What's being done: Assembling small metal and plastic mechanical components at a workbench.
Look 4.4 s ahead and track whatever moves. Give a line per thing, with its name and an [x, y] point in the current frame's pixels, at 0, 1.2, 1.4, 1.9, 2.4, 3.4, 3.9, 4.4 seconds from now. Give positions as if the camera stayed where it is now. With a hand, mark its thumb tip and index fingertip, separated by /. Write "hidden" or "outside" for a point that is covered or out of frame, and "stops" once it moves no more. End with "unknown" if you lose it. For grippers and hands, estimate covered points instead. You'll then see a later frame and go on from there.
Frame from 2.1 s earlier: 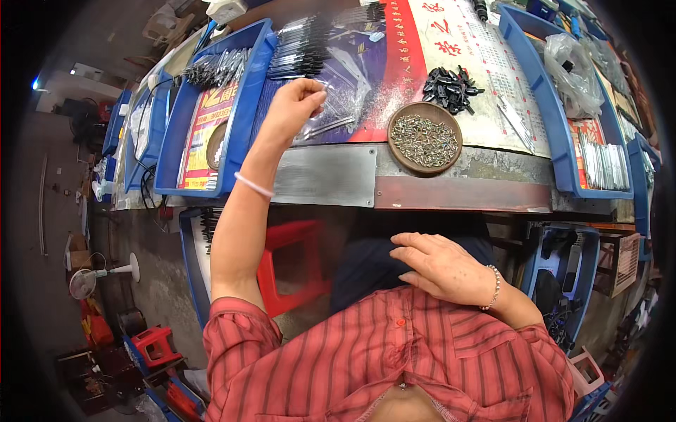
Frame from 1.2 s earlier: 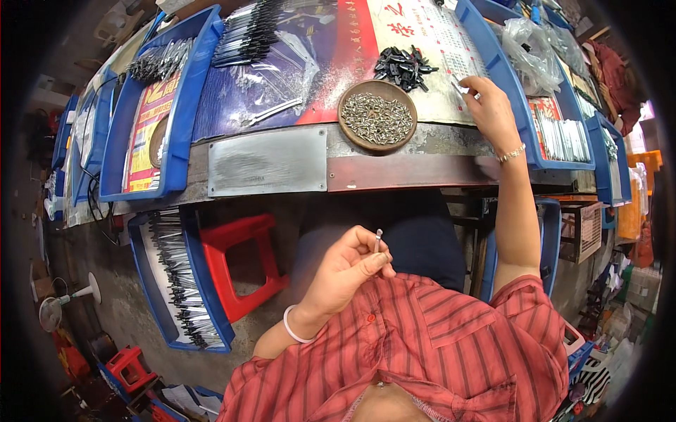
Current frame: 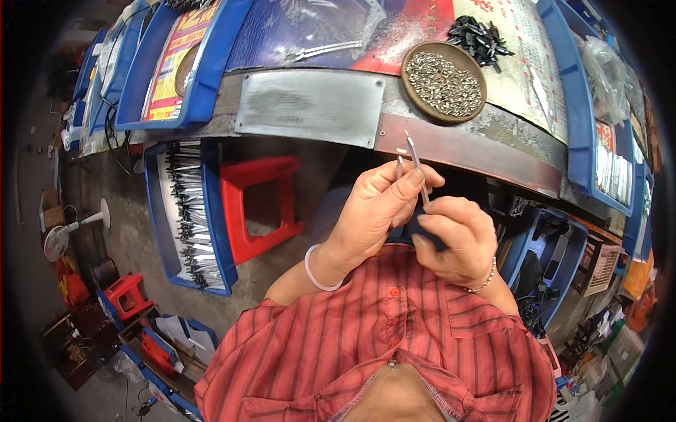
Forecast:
silver metal compass leg: [399, 171] [396, 224] [396, 224] [384, 209] [391, 212] [406, 217] [413, 214] [422, 216]
silver metal compass leg with needle tip: [418, 171] [413, 215] [412, 214] [401, 208] [404, 211] [411, 217] [417, 213] [426, 216]
left hand: [416, 171]/[436, 182] [412, 232]/[421, 231] [414, 229]/[421, 231] [404, 214]/[411, 221] [396, 207]/[407, 214] [406, 224]/[407, 220] [412, 222]/[412, 219] [420, 226]/[420, 221]
right hand: [426, 223]/[425, 215] [414, 208]/[415, 210] [414, 207]/[415, 210] [421, 258]/[408, 245] [427, 235]/[430, 222] [440, 190]/[448, 166] [439, 145]/[445, 134] [444, 147]/[450, 134]

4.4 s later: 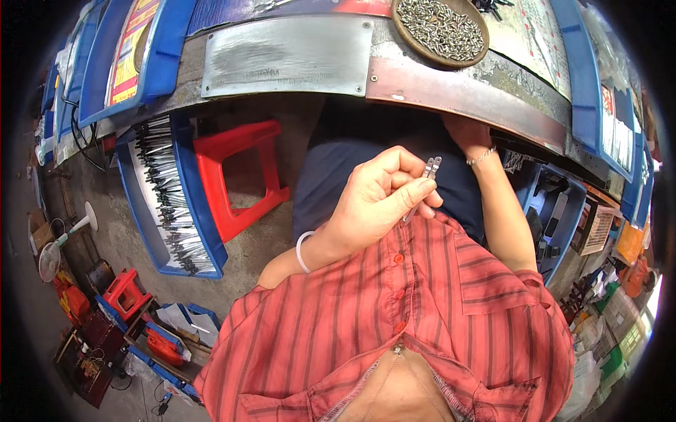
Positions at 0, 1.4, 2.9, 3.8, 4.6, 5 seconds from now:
silver metal compass leg: [427, 173] [433, 185] [413, 230] [414, 197] [413, 192] [417, 198]
silver metal compass leg with needle tip: [433, 173] [439, 184] [418, 230] [419, 198] [418, 192] [422, 199]
left hand: [426, 184]/[424, 179] [433, 192]/[432, 187] [429, 201]/[423, 199] [426, 175]/[424, 180] [421, 167]/[423, 173] [431, 170]/[425, 175]
right hand: [439, 98]/[445, 85] [444, 184]/[441, 175] [431, 186]/[435, 185] [423, 145]/[428, 157] [416, 137]/[423, 148] [424, 139]/[430, 151]

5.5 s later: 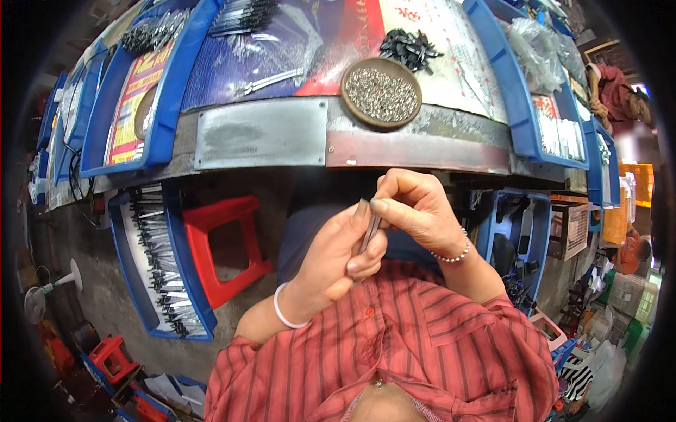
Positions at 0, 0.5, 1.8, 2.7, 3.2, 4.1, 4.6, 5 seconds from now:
silver metal compass leg: [370, 230] [359, 258] [368, 240] [365, 231] [362, 219] [324, 157] [334, 170] [346, 179]
silver metal compass leg with needle tip: [374, 231] [364, 259] [372, 239] [370, 230] [366, 218] [328, 157] [338, 169] [351, 179]
black plastic compass head: hidden hidden [377, 211] [372, 206] [368, 194] [327, 132] [337, 145] [350, 155]
left hand: [359, 202]/[382, 223] [356, 236]/[375, 251] [364, 212]/[384, 225] [357, 200]/[381, 215] [349, 191]/[377, 206] [305, 129]/[338, 144] [318, 144]/[345, 158] [331, 154]/[358, 166]
right hand: [379, 202]/[382, 208] [424, 35]/[430, 29] [373, 188]/[376, 200] [370, 177]/[376, 192] [367, 165]/[373, 180] [384, 83]/[386, 70] [390, 77]/[394, 73] [399, 76]/[399, 82]

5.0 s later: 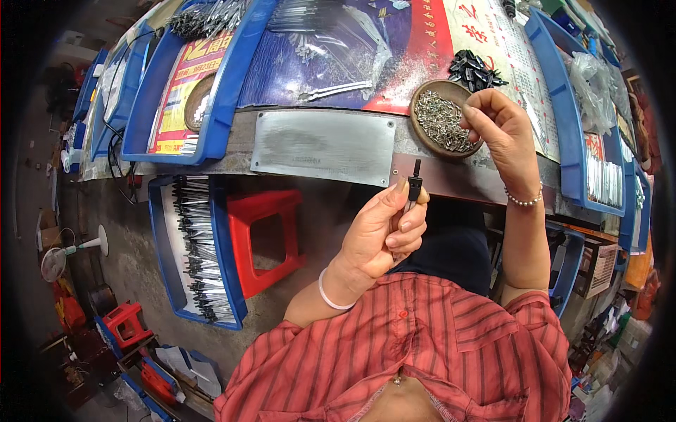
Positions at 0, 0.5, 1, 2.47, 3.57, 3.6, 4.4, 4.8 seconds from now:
silver metal compass leg: [409, 208] [417, 209] hidden hidden hidden hidden [420, 220] [427, 224]
silver metal compass leg with needle tip: [413, 208] [421, 209] hidden hidden hidden hidden [424, 221] [431, 223]
black plastic compass head: [415, 185] [422, 187] [421, 182] [451, 191] [437, 217] [437, 216] [428, 198] [435, 200]
left hand: [397, 180]/[422, 196] [403, 182]/[429, 197] [404, 187]/[424, 197] [428, 206]/[450, 206] [414, 214]/[445, 223] [413, 213]/[445, 223] [410, 198]/[437, 209] [418, 199]/[444, 211]
right hand: [469, 108]/[467, 113] [438, 189]/[436, 187] [427, 191]/[433, 186] [435, 201]/[436, 206] [451, 160]/[451, 151] [453, 148]/[456, 136] [466, 108]/[466, 103] [454, 115]/[455, 106]

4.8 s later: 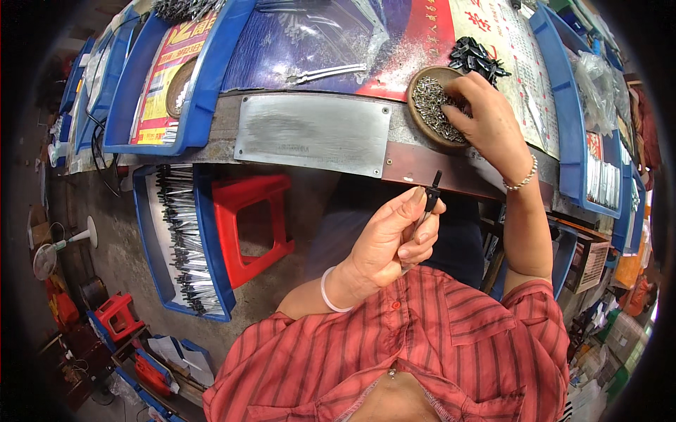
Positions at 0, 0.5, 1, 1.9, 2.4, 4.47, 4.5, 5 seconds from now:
silver metal compass leg: [423, 219] [408, 215] [410, 217] hidden hidden hidden hidden hidden
silver metal compass leg with needle tip: [427, 219] [413, 215] [414, 218] hidden hidden hidden hidden hidden
black plastic compass head: [432, 195] [417, 190] [420, 190] [426, 180] [436, 192] outside outside hidden
left hand: [414, 193]/[441, 207] [397, 185]/[429, 200] [399, 185]/[426, 194] [408, 184]/[425, 191] [417, 196]/[441, 194] [327, 123]/[301, 93] [327, 124]/[302, 93] [328, 115]/[327, 99]
right hand: [454, 105]/[455, 95] [462, 124]/[462, 131] [432, 191]/[437, 199] [433, 190]/[438, 191] [437, 201]/[431, 202] outside outside [425, 7]/outside

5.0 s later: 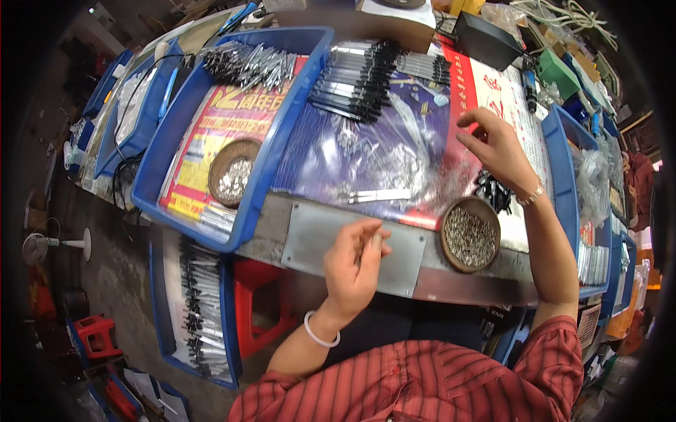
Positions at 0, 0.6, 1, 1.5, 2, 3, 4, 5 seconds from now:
silver metal compass leg: [380, 193] [380, 193] [391, 191] [385, 224] [434, 281] [436, 269] [439, 270] [451, 337]
left hand: [376, 239]/[376, 223] [377, 194]/[386, 181] [377, 188]/[380, 179] [377, 195]/[375, 183] [415, 289]/[423, 270] [415, 279]/[425, 255] [425, 278]/[432, 254] [453, 344]/[456, 336]
right hand: [466, 134]/[468, 123] [441, 354]/[443, 340] [426, 357]/[428, 346] [501, 304]/[505, 296] [401, 372]/[408, 364] [389, 369]/[404, 363] [401, 363]/[411, 359] [538, 218]/[539, 213]

